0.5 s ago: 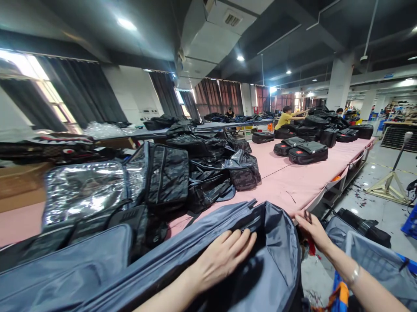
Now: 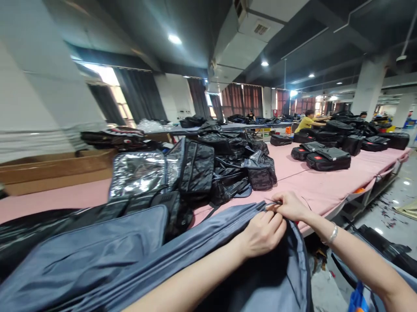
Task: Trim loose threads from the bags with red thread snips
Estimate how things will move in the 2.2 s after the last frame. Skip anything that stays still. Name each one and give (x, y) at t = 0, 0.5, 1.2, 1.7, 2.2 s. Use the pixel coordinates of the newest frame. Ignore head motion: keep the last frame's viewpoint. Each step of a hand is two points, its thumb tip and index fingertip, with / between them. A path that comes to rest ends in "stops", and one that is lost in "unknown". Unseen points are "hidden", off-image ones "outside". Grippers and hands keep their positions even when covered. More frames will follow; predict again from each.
black bag with gray-blue lining: (222, 260) (217, 272) (191, 297) (187, 299) (204, 284)
red thread snips: (284, 206) (287, 201) (283, 202) (230, 219) (202, 220)
right hand: (268, 207)/(278, 212) (275, 201)/(280, 207) (270, 202)/(274, 207) (211, 236)/(198, 242) (197, 238)/(202, 233)

